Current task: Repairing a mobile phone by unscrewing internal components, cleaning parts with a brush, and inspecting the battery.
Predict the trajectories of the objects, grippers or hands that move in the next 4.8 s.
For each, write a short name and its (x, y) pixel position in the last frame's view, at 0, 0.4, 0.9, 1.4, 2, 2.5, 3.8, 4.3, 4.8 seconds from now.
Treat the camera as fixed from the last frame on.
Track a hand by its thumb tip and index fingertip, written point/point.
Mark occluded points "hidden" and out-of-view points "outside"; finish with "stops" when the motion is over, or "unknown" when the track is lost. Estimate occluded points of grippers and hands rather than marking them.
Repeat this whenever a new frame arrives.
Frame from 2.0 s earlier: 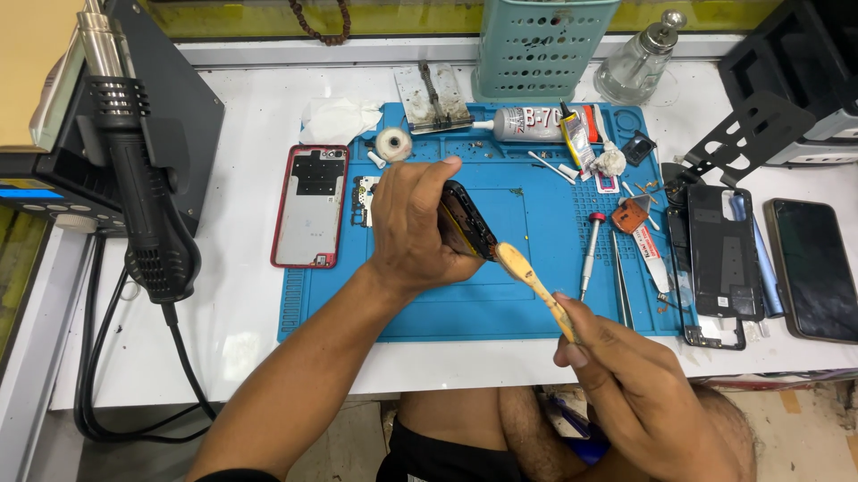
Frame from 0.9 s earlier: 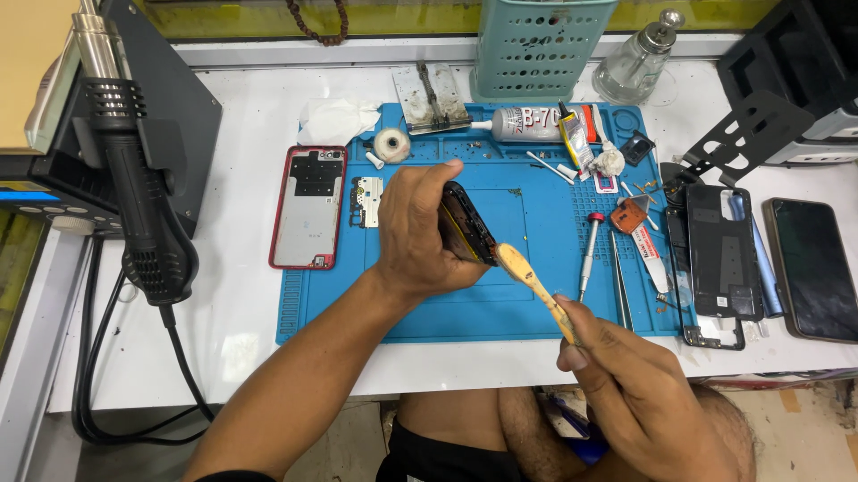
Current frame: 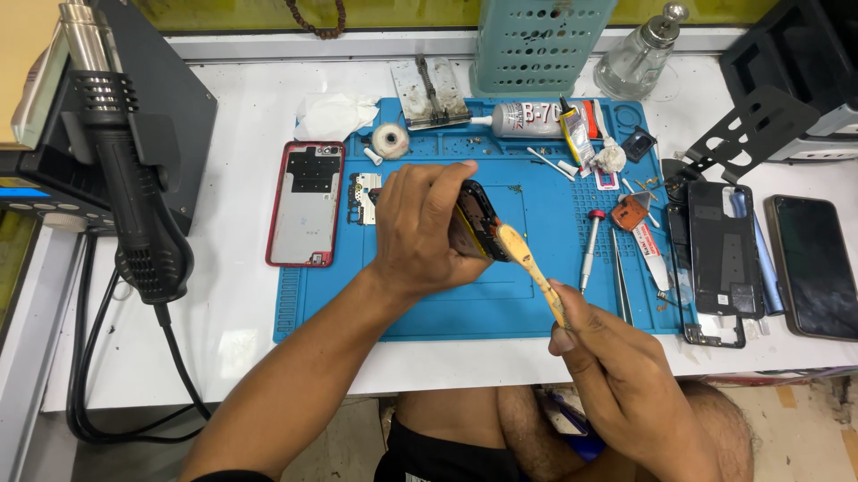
opened black phone with exposed battery: (473, 221) (463, 206) (502, 249) (465, 212) (457, 208) (495, 248) (493, 240) (469, 213) (473, 212)
yellow toothbrush-style cleaning brush: (538, 274) (539, 280) (549, 261) (532, 271) (534, 281) (543, 267) stops
left hand: (500, 218)/(469, 167) (503, 219)/(448, 151) (519, 249)/(514, 200) (495, 211)/(461, 157) (484, 208)/(444, 152) (504, 239)/(502, 195) (496, 230)/(495, 185) (491, 205)/(464, 156) (499, 208)/(468, 158)

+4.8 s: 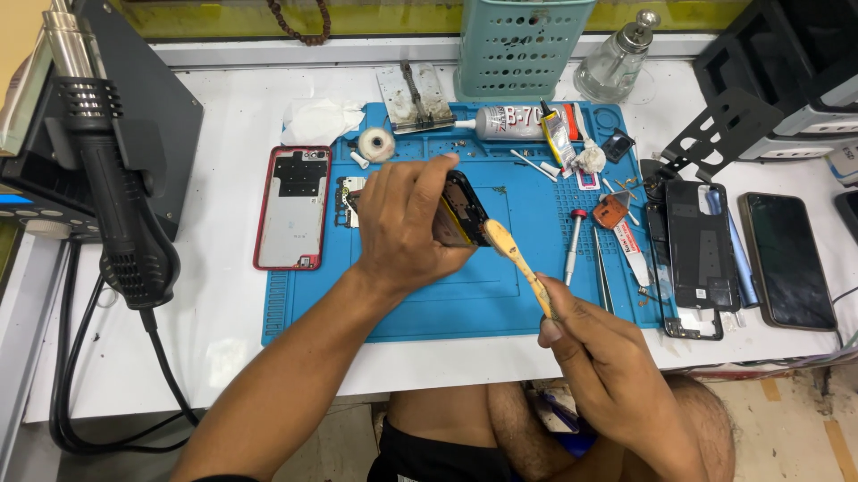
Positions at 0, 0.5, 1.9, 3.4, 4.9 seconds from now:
opened black phone with exposed battery: (459, 212) (475, 219) (431, 216) (416, 194) (442, 211)
yellow toothbrush-style cleaning brush: (524, 269) (528, 257) (545, 244) (486, 266) (484, 202)
left hand: (483, 208)/(452, 159) (492, 214)/(467, 167) (410, 158)/(415, 147) (385, 144)/(399, 153) (434, 174)/(431, 168)
right hand: (553, 331)/(541, 277) (551, 320)/(545, 264) (555, 311)/(550, 254) (505, 318)/(484, 284) (498, 257)/(490, 215)

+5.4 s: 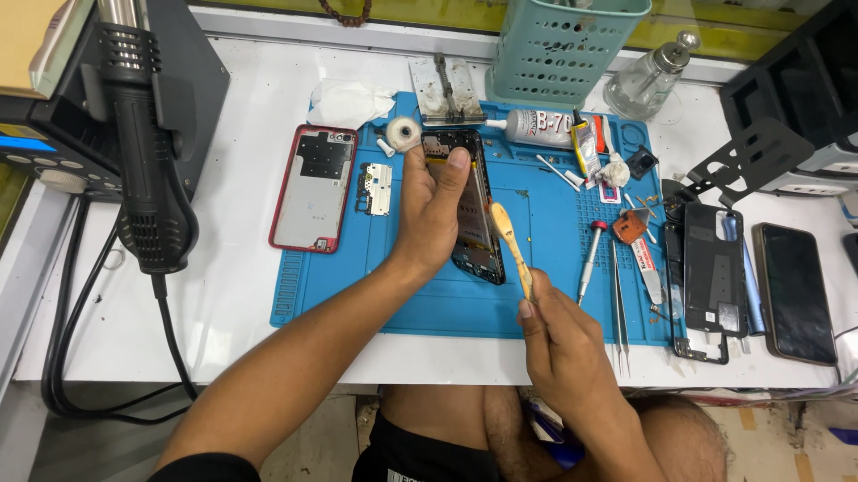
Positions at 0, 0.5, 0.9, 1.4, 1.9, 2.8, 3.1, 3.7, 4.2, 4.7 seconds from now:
opened black phone with exposed battery: (469, 205) (481, 217) (473, 208) (466, 203) (447, 189) (453, 190) (453, 194) (444, 185) (445, 184) (436, 177)
yellow toothbrush-style cleaning brush: (516, 254) (525, 205) (519, 248) (525, 291) (526, 297) (532, 281) (512, 267) (507, 279) (489, 249) (504, 280)
left hand: (461, 155)/(455, 149) (482, 176)/(472, 167) (471, 164)/(462, 155) (469, 158)/(453, 125) (451, 146)/(433, 149) (432, 128)/(452, 143) (430, 128)/(448, 148) (411, 122)/(431, 160) (408, 123)/(441, 162) (395, 113)/(435, 148)
right hand: (526, 311)/(527, 272) (536, 271)/(533, 228) (529, 303)/(522, 266) (536, 346)/(537, 308) (542, 352)/(536, 318) (539, 342)/(539, 301) (517, 328)/(521, 283) (525, 331)/(527, 290) (504, 305)/(502, 264) (522, 335)/(523, 295)

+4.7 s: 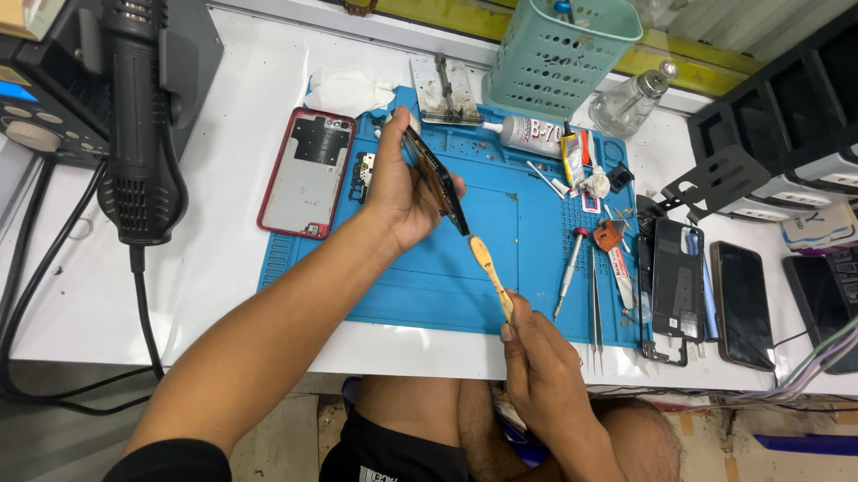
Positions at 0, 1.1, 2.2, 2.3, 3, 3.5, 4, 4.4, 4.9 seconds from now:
opened black phone with exposed battery: (434, 174) (449, 218) (468, 208) (469, 209) (473, 186) (475, 206) (472, 210) (471, 208) (468, 204)
yellow toothbrush-style cleaning brush: (495, 280) (545, 230) (518, 237) (514, 236) (530, 256) (502, 244) (501, 256) (504, 267) (511, 305)
left hand: (401, 106)/(434, 146) (458, 178)/(456, 172) (443, 156)/(492, 152) (446, 155)/(492, 151) (474, 198)/(479, 140) (457, 168)/(486, 156) (445, 145)/(465, 174) (446, 143)/(462, 174) (443, 139)/(466, 152)
right hand: (509, 334)/(512, 295) (518, 276)/(512, 259) (513, 300)/(512, 250) (510, 299)/(508, 252) (527, 326)/(537, 269) (510, 303)/(519, 253) (515, 310)/(518, 267) (520, 324)/(522, 280) (527, 361)/(529, 316)

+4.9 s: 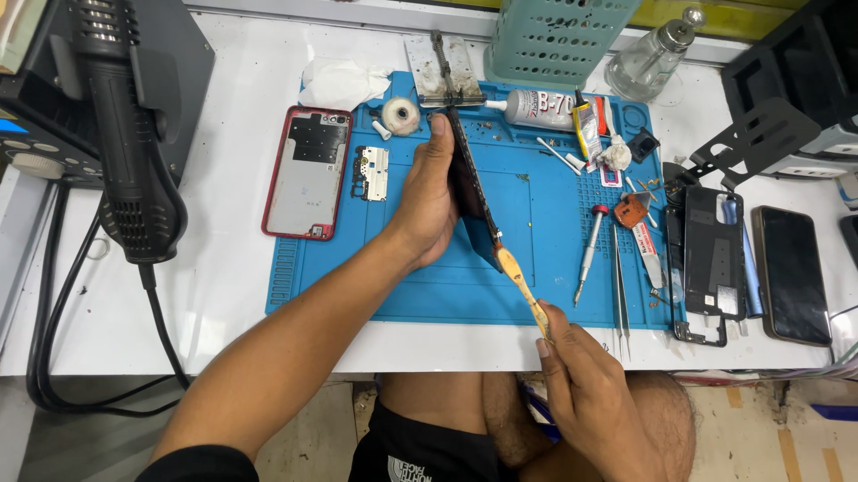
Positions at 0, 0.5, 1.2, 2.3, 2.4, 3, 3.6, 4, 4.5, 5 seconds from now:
opened black phone with exposed battery: (472, 187) (470, 184) (488, 210) (452, 168) (450, 164) (449, 168) (448, 171) (451, 186) (465, 199) (466, 196)
yellow toothbrush-style cleaning brush: (526, 292) (539, 304) (512, 192) (530, 274) (526, 272) (525, 281) (515, 286) (524, 302) (512, 309) (535, 300)
left hand: (436, 121)/(467, 131) (428, 116)/(468, 114) (462, 138)/(483, 167) (398, 105)/(443, 147) (396, 107)/(445, 156) (391, 104)/(438, 154) (398, 106)/(449, 150) (412, 106)/(500, 148) (433, 117)/(535, 158) (422, 115)/(528, 145)
right hand: (546, 350)/(546, 302) (551, 360)/(556, 313) (528, 253)/(524, 209) (549, 330)/(547, 284) (545, 327)/(545, 282) (545, 335)/(545, 290) (538, 339)/(535, 293) (542, 353)/(536, 308) (527, 360)/(515, 314) (539, 353)/(527, 315)

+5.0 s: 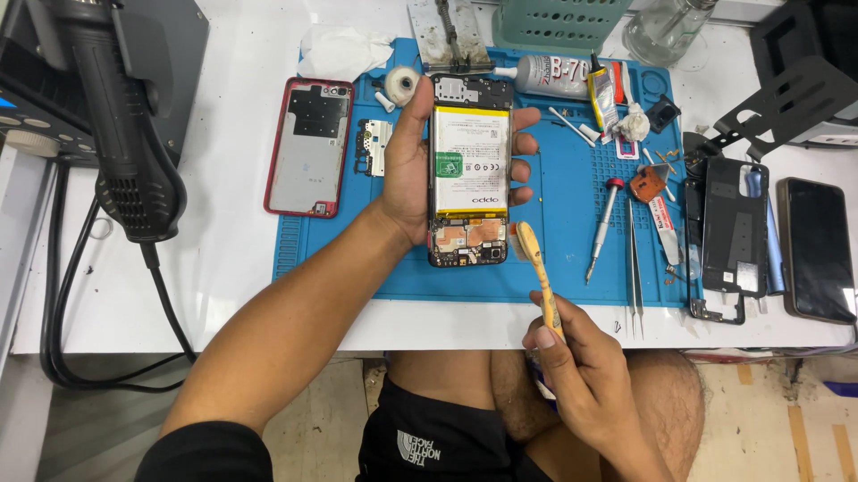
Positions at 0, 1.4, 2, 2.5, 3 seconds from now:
opened black phone with exposed battery: (471, 170) (470, 171) (457, 158) (473, 172) (473, 167)
yellow toothbrush-style cleaning brush: (543, 278) (475, 287) (479, 293) (467, 266) (468, 268)
left hand: (423, 82)/(538, 113) (425, 88)/(531, 114) (404, 80)/(509, 96) (427, 91)/(526, 113) (428, 91)/(524, 111)
right hand: (546, 333)/(534, 294) (503, 346)/(499, 294) (505, 355)/(500, 299) (493, 330)/(492, 276) (500, 334)/(499, 281)

